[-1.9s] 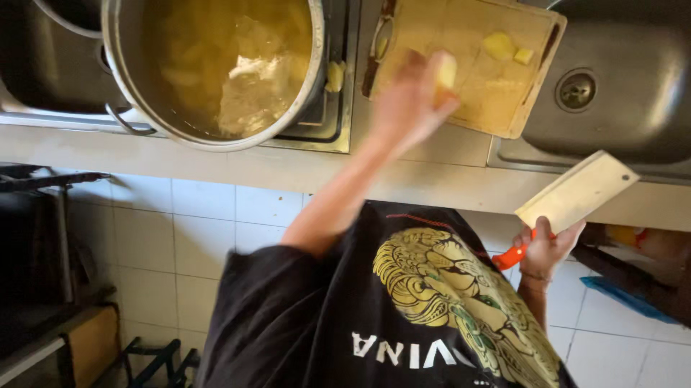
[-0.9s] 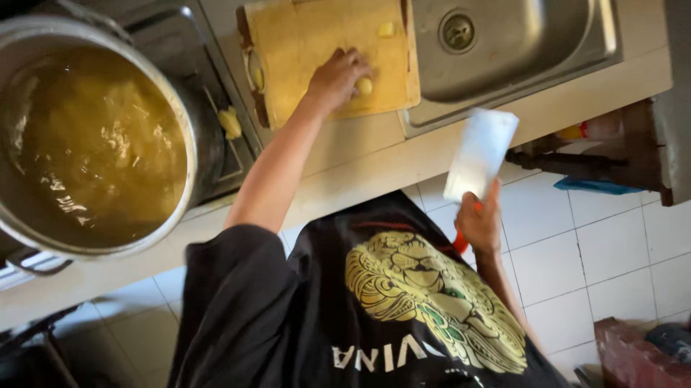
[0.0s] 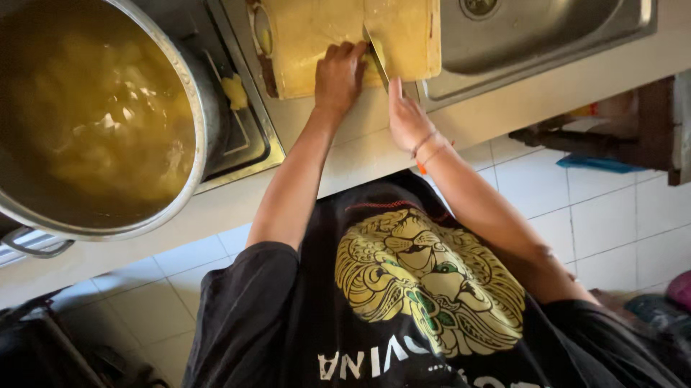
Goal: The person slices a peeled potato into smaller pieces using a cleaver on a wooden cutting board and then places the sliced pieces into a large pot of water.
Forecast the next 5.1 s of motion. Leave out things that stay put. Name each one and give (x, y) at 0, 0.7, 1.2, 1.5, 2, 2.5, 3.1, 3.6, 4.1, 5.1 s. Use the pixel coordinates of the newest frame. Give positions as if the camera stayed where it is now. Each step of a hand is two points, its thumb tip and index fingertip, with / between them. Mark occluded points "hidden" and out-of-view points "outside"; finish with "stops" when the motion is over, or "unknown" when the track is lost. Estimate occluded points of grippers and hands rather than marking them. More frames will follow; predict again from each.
cleaver with orange handle: (381, 65) (475, 127) (462, 117) (469, 124) (479, 134) (497, 146) (498, 137) (480, 95) (469, 112) (498, 132)
rounded potato piece: (369, 61) (314, 82) (266, 100) (234, 113) hidden hidden hidden hidden hidden hidden
small potato chunk: (398, 5) (398, 5) (398, 5) (398, 5) (398, 5) (398, 5) (257, 64) (89, 135) hidden hidden
small clump of potato wedges: (234, 92) (234, 92) (234, 92) hidden hidden hidden hidden (106, 147) hidden hidden
left hand: (363, 69)/(364, 50) (352, 80)/(347, 45) (327, 117)/(315, 93) (255, 112)/(231, 99) (240, 87)/(231, 65) (248, 88)/(238, 66) (353, 10)/outside (119, 119)/(104, 118) (39, 289)/(48, 279) (268, 73)/(269, 51)
right hand: (399, 113)/(400, 78) (463, 155)/(477, 132) (452, 146)/(463, 125) (457, 153)/(470, 131) (463, 159)/(478, 140) (479, 167)/(494, 153) (481, 162)/(501, 142) (467, 127)/(489, 93) (460, 134)/(481, 116) (481, 155)/(507, 130)

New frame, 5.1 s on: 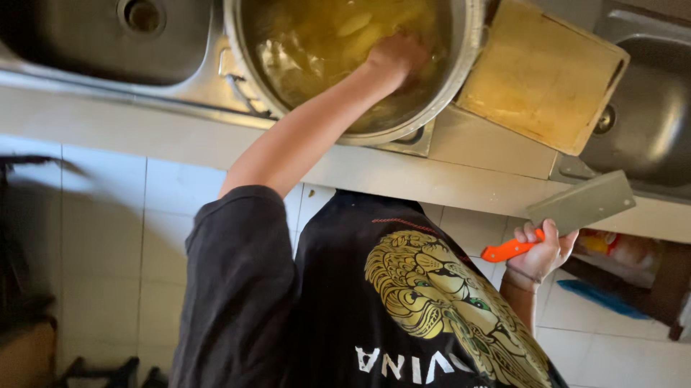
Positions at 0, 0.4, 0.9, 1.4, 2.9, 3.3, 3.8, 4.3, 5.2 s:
cleaver with orange handle: (569, 210) (549, 224) (559, 198) (559, 199) (490, 165) (488, 167) (463, 163) (476, 160) (515, 174)
peeled potato: hidden (409, 32) outside (506, 87) (482, 144) (479, 144) (477, 145) (471, 150) (454, 117)
left hand: (407, 70)/(416, 53) (418, 27)/(405, 35) (431, 3)/outside (502, 86)/(507, 69) (473, 145)/(478, 139) (471, 145)/(474, 138) (470, 152)/(477, 139) (468, 160)/(480, 137) (498, 155)/(511, 126)
right hand: (545, 224)/(577, 213) (528, 236)/(556, 227) (530, 214)/(554, 207) (535, 218)/(552, 208) (491, 211)/(499, 184) (489, 210)/(495, 183) (463, 203)/(472, 182) (471, 200)/(486, 176) (496, 205)/(497, 176)

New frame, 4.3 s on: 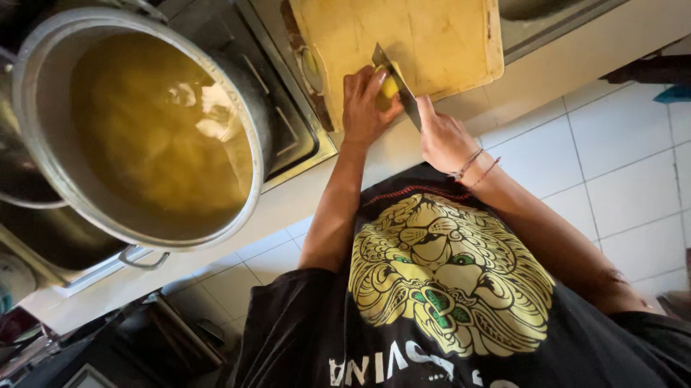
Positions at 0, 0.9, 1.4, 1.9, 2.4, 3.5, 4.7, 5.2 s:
cleaver with orange handle: (401, 89) (441, 82) (457, 96) (399, 90) (397, 87) (437, 70) (367, 78) (380, 79)
peeled potato: (387, 85) (348, 67) (362, 73) (382, 76) (384, 77) (382, 66) stops
potato round with dark spot: hidden (423, 53) (422, 34) (422, 34) (422, 34) hidden hidden hidden
flat potato slice: hidden hidden hidden (352, 64) hidden hidden (336, 67) (344, 76)
left hand: (396, 94)/(384, 68) (424, 66)/(412, 28) (371, 87)/(368, 54) (376, 90)/(375, 72) (375, 93)/(378, 73) (373, 79)/(370, 74) (335, 79)/(330, 63) (335, 76)/(329, 51)
right hand: (424, 131)/(422, 99) (443, 125)/(423, 98) (470, 139)/(467, 111) (428, 135)/(419, 105) (427, 136)/(421, 101) (443, 108)/(455, 73) (400, 115)/(390, 85) (404, 108)/(401, 66)

